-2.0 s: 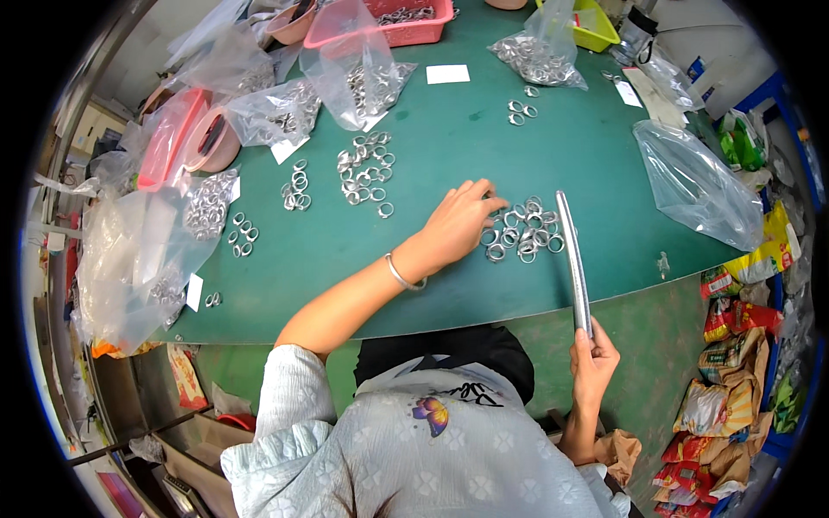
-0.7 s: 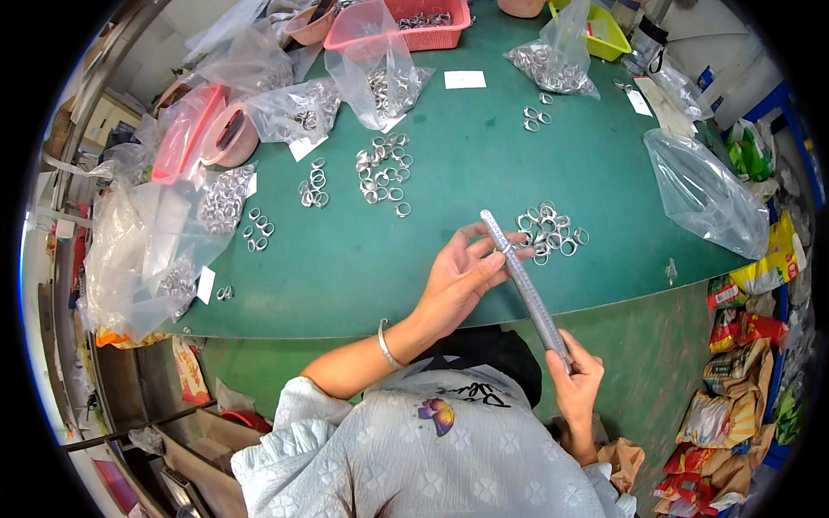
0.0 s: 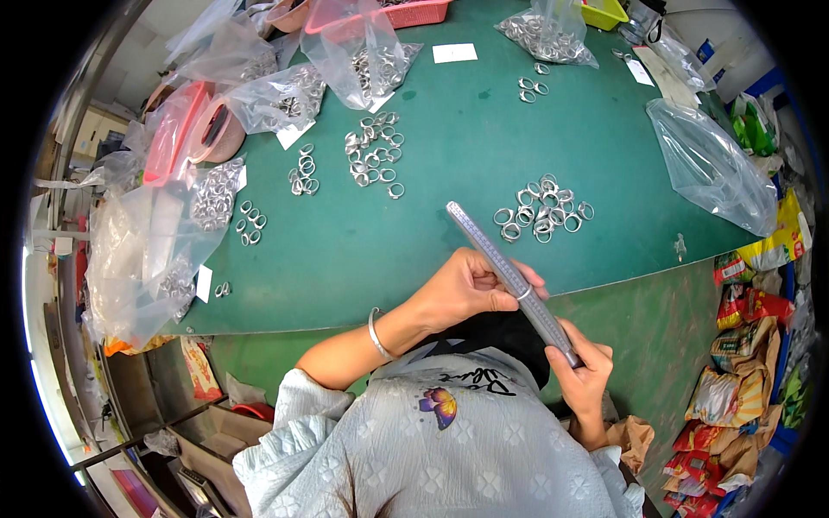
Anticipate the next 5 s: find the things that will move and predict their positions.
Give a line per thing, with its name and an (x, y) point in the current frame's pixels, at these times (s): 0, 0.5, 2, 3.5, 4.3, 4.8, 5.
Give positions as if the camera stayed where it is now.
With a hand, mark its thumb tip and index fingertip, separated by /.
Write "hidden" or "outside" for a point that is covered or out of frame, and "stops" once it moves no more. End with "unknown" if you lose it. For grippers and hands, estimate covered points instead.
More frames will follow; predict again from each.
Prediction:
metal ring sizing mandrel: (516, 282) (515, 287) (500, 253) (605, 228) (542, 258) (529, 287) (522, 289)
silver ring: (525, 293) (519, 291) (495, 285) hidden hidden hidden hidden
silver ring: hidden hidden hidden hidden (484, 195) (490, 256) (511, 287)
left hand: (521, 308)/(533, 285) (513, 300)/(534, 281) (490, 298)/(499, 274) (509, 205)/(510, 177) (485, 204)/(492, 183) (492, 268)/(501, 245) (511, 302)/(517, 279)
right hand: (546, 348)/(559, 317) (549, 356)/(562, 323) (537, 325)/(529, 296) (608, 299)/(608, 281) (569, 320)/(571, 296) (561, 342)/(569, 314) (556, 348)/(563, 318)

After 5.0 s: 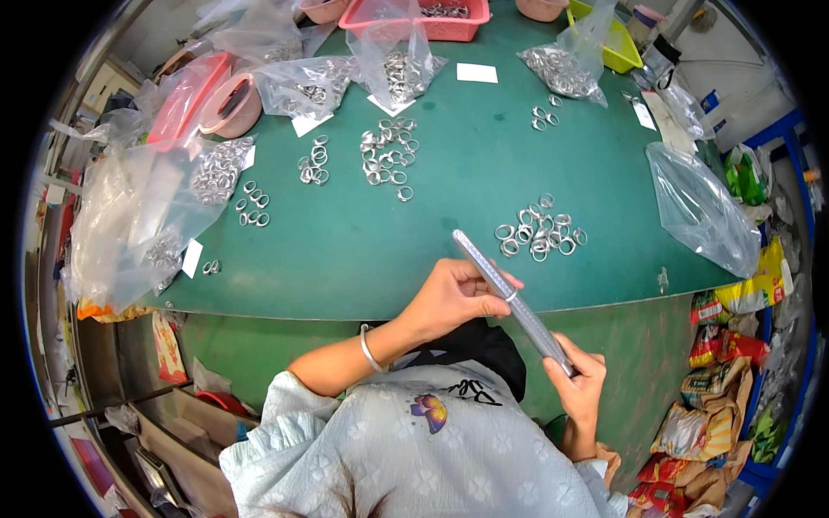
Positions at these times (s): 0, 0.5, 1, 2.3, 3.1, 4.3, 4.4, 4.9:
metal ring sizing mandrel: (516, 302) (508, 309) (504, 310) (500, 310) (512, 290) (518, 278) (529, 274) (589, 268)
silver ring: (510, 295) (508, 305) (506, 307) (503, 314) (332, 221) (217, 264) stops
left hand: (510, 309)/(516, 289) (509, 325)/(514, 298) (505, 328)/(511, 298) (500, 331)/(514, 305) (349, 226)/(340, 211) (234, 257)/(218, 251) (273, 245)/(258, 233) (518, 224)/(530, 216)
right hand: (543, 360)/(552, 332) (539, 366)/(550, 337) (536, 366)/(548, 335) (531, 368)/(541, 336) (534, 345)/(541, 322) (537, 337)/(542, 317) (545, 334)/(552, 316) (584, 331)/(588, 314)

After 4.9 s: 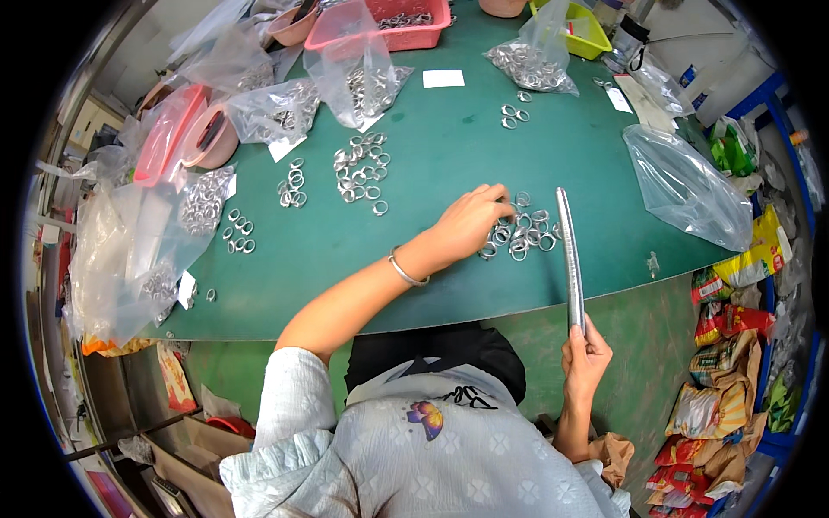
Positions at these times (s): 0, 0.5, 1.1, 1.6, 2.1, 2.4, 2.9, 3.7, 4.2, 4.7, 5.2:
metal ring sizing mandrel: (573, 262) (517, 283) (493, 307) (489, 317) (490, 303) (479, 300) (467, 311) (478, 328) (464, 354) (514, 300) (537, 279)
silver ring: (506, 215) (466, 208) (487, 299) (489, 316) (482, 300) (467, 297) (457, 315) hidden hidden (371, 219) (395, 205)
left hand: (496, 225)/(506, 216) (463, 212)/(465, 208) (487, 314)/(493, 287) (485, 332)/(496, 302) (481, 314)/(490, 290) (465, 308)/(475, 287) (456, 339)/(470, 308) (436, 331)/(443, 285) (417, 360)/(403, 346) (378, 232)/(369, 214) (402, 218)/(405, 205)
right hand: (573, 326)/(577, 308) (540, 339)/(546, 318) (528, 362)/(535, 333) (522, 369)/(534, 337) (518, 358)/(529, 328) (511, 353)/(523, 323) (511, 364)/(511, 340) (505, 358)/(508, 333) (514, 373)/(519, 346) (554, 340)/(559, 320) (565, 330)/(570, 312)

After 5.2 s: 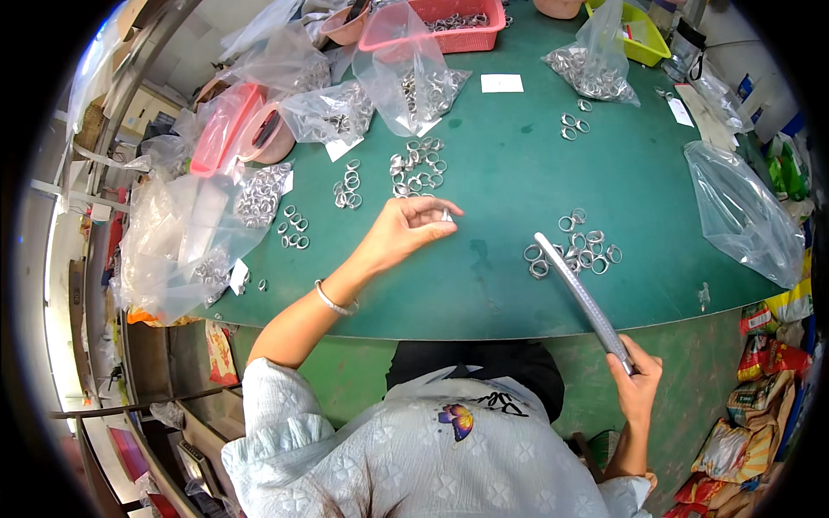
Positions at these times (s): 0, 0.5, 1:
metal ring sizing mandrel: (586, 302) (531, 324) (523, 331)
silver ring: (447, 216) (507, 305) (520, 327)
left hand: (453, 230)/(457, 217) (510, 332)/(521, 303) (520, 350)/(533, 325)
right hand: (606, 358)/(614, 339) (573, 373)/(578, 346) (565, 381)/(574, 352)

